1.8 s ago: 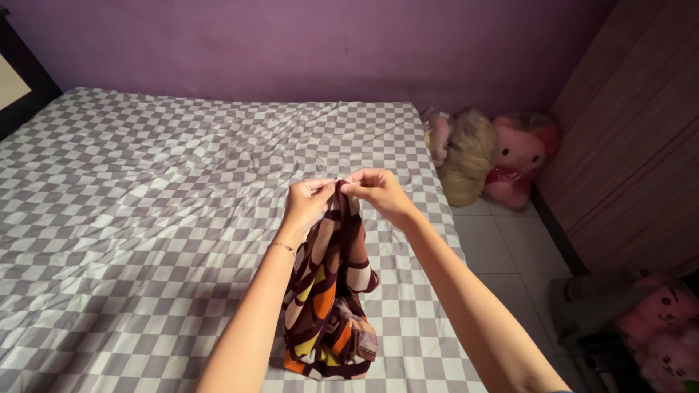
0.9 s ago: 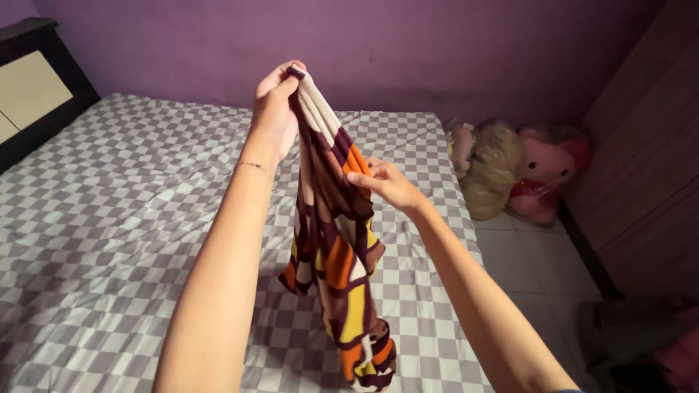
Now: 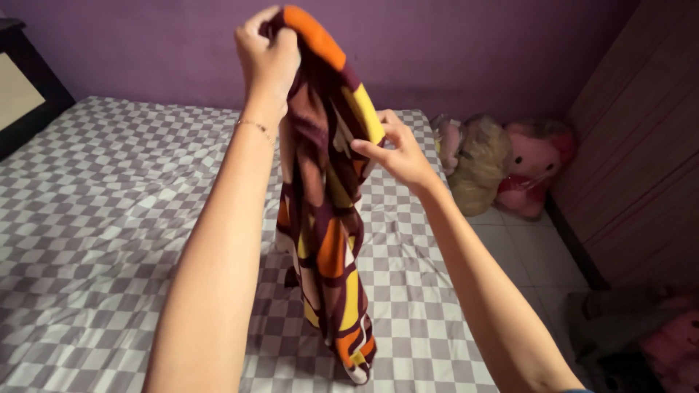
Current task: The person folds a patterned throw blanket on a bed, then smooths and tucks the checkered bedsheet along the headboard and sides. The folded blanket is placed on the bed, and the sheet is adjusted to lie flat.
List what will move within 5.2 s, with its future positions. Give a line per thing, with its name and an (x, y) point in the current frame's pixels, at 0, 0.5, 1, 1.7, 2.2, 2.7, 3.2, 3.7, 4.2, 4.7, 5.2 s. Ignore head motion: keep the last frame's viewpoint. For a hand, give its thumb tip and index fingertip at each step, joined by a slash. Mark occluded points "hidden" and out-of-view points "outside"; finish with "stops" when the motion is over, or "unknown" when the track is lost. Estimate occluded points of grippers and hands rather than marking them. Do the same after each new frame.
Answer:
brown, orange and yellow patterned blanket: (325, 196) (318, 188) (346, 241) (337, 242) (336, 235) (329, 236) (333, 243) (324, 241) (306, 243) (304, 246) (325, 251)
left hand: (286, 32)/(295, 22) (252, 19)/(262, 1) (356, 181)/(361, 156) (336, 143)/(340, 137) (324, 143)/(327, 137) (314, 149)/(317, 144) (239, 136)/(235, 144) (213, 110)/(217, 131) (157, 80)/(154, 112) (156, 99)/(160, 130) (185, 152)/(195, 145)
right hand: (355, 142)/(358, 144) (390, 183)/(393, 175) (388, 132)/(382, 127) (394, 173)/(364, 180) (382, 239)/(385, 241) (375, 258)/(376, 250) (425, 209)/(431, 200) (458, 195)/(460, 183) (439, 225)/(442, 214) (463, 230)/(455, 233) (489, 192)/(485, 187)

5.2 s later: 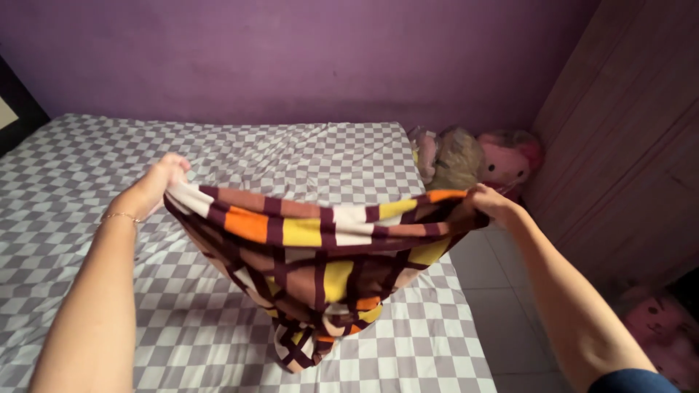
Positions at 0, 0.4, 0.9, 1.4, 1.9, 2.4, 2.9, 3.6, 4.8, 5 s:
brown, orange and yellow patterned blanket: (321, 264) (317, 256) (320, 257) (323, 252) (321, 247) (346, 247) (332, 238) (339, 148) (323, 146) (317, 175)
left hand: (180, 175)/(190, 168) (163, 182)/(153, 160) (161, 173)/(156, 166) (156, 182)/(151, 175) (184, 152)/(192, 158) (349, 151)/(340, 152) (307, 133)/(316, 128) (228, 111)/(228, 119) (182, 114)/(192, 122) (202, 111)/(209, 116)
right hand: (470, 199)/(466, 194) (487, 201)/(483, 199) (486, 183)/(478, 181) (504, 194)/(492, 196) (473, 174)/(473, 160) (380, 168)/(377, 146) (362, 275)/(343, 242) (421, 93)/(424, 86) (391, 67)/(399, 53) (389, 163)/(387, 135)

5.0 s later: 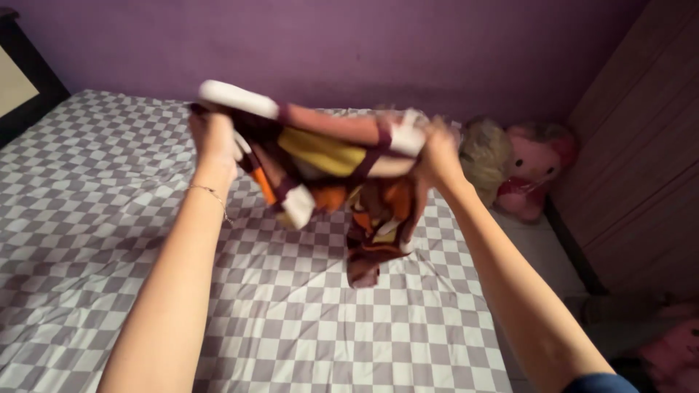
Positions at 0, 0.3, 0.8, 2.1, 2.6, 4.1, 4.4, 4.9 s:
brown, orange and yellow patterned blanket: (334, 166) (342, 248) (358, 227) (339, 270) (346, 267) (374, 176) (382, 186) (374, 259)
left hand: (214, 90)/(223, 95) (343, 168)/(334, 173) (300, 158)/(276, 137) (243, 300)/(231, 284) (256, 268)/(254, 272) (247, 146)/(256, 129) (260, 187)/(267, 180) (258, 175)/(266, 171)
right hand: (415, 158)/(417, 126) (356, 209)/(357, 133) (483, 133)/(463, 121) (455, 280)/(468, 277) (455, 295)/(462, 297) (557, 181)/(552, 172) (527, 223)/(518, 214) (525, 204)/(519, 198)

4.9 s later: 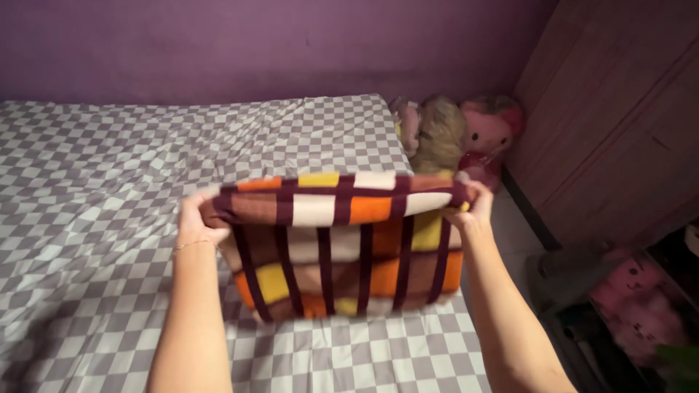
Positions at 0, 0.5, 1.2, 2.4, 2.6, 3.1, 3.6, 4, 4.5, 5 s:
brown, orange and yellow patterned blanket: (341, 247) (321, 101) (309, 259) (317, 283) (323, 262) (305, 244) (305, 244) (283, 271) (271, 268) (270, 231)
left hand: (211, 192)/(218, 187) (153, 102)/(159, 82) (228, 292)/(232, 291) (207, 338)/(193, 326) (225, 214)/(192, 203) (249, 274)/(221, 231) (256, 311)/(252, 263) (237, 390)/(243, 338) (204, 341)/(209, 329) (171, 208)/(177, 198)
right hand: (464, 181)/(459, 177) (521, 99)/(505, 81) (424, 273)/(422, 273) (437, 294)/(441, 289) (429, 189)/(438, 184) (403, 228)/(425, 201) (368, 287)/(362, 238) (375, 346)/(358, 303) (378, 313)/(370, 302) (409, 174)/(413, 170)

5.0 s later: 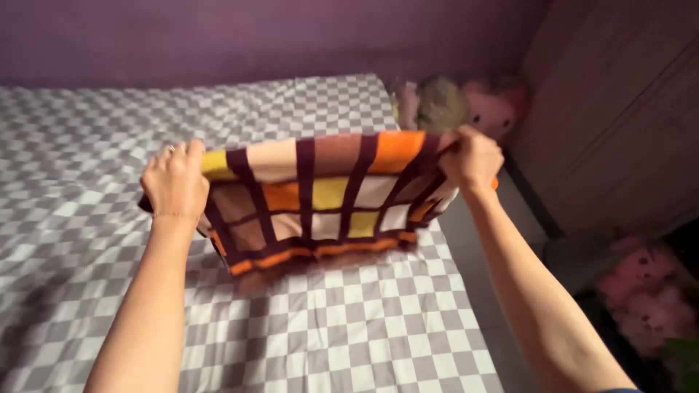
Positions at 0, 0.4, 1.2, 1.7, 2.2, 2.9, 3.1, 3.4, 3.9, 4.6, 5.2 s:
brown, orange and yellow patterned blanket: (322, 203) (352, 176) (357, 225) (346, 203) (360, 186) (286, 183) (269, 169) (292, 196) (275, 219) (296, 279) (326, 288)
left hand: (190, 172)/(197, 161) (170, 73)/(178, 55) (332, 97)/(323, 101) (334, 76)/(328, 73) (357, 66)/(360, 41) (222, 60)/(228, 52) (158, 77)/(160, 66) (151, 103)/(151, 93) (207, 142)/(220, 128) (235, 313)/(265, 296) (273, 288)/(243, 262)
right hand: (448, 141)/(452, 138) (529, 60)/(528, 49) (362, 101)/(346, 93) (349, 99)/(346, 85) (365, 47)/(387, 49) (368, 172)/(368, 152) (334, 135)/(343, 116) (300, 87)/(300, 27) (348, 150)/(342, 129) (373, 294)/(363, 273) (361, 252)/(365, 227)

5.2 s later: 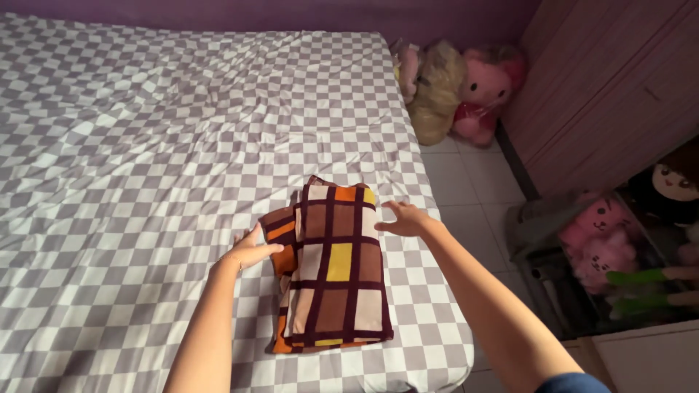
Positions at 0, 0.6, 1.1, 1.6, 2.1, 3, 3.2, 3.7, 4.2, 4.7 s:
brown, orange and yellow patterned blanket: (331, 269) (331, 269) (302, 257) (301, 249) (304, 239) (273, 242) (267, 247) (264, 244) (270, 243) (294, 246)
left hand: (282, 250)/(256, 220) (278, 245)/(267, 238) (259, 239)/(234, 234) (268, 217)/(232, 216) (279, 212)/(276, 205) (236, 203)/(225, 200) (229, 205)/(213, 211) (234, 234)/(214, 227) (222, 261)/(206, 259) (282, 286)/(268, 265)
right hand: (374, 228)/(382, 204) (377, 220)/(383, 194) (273, 211)/(305, 185) (285, 206)/(296, 189) (276, 191)/(283, 178) (230, 299)/(231, 286) (225, 324)/(233, 300) (229, 326)/(231, 292) (247, 344)/(235, 322) (315, 280)/(319, 251)

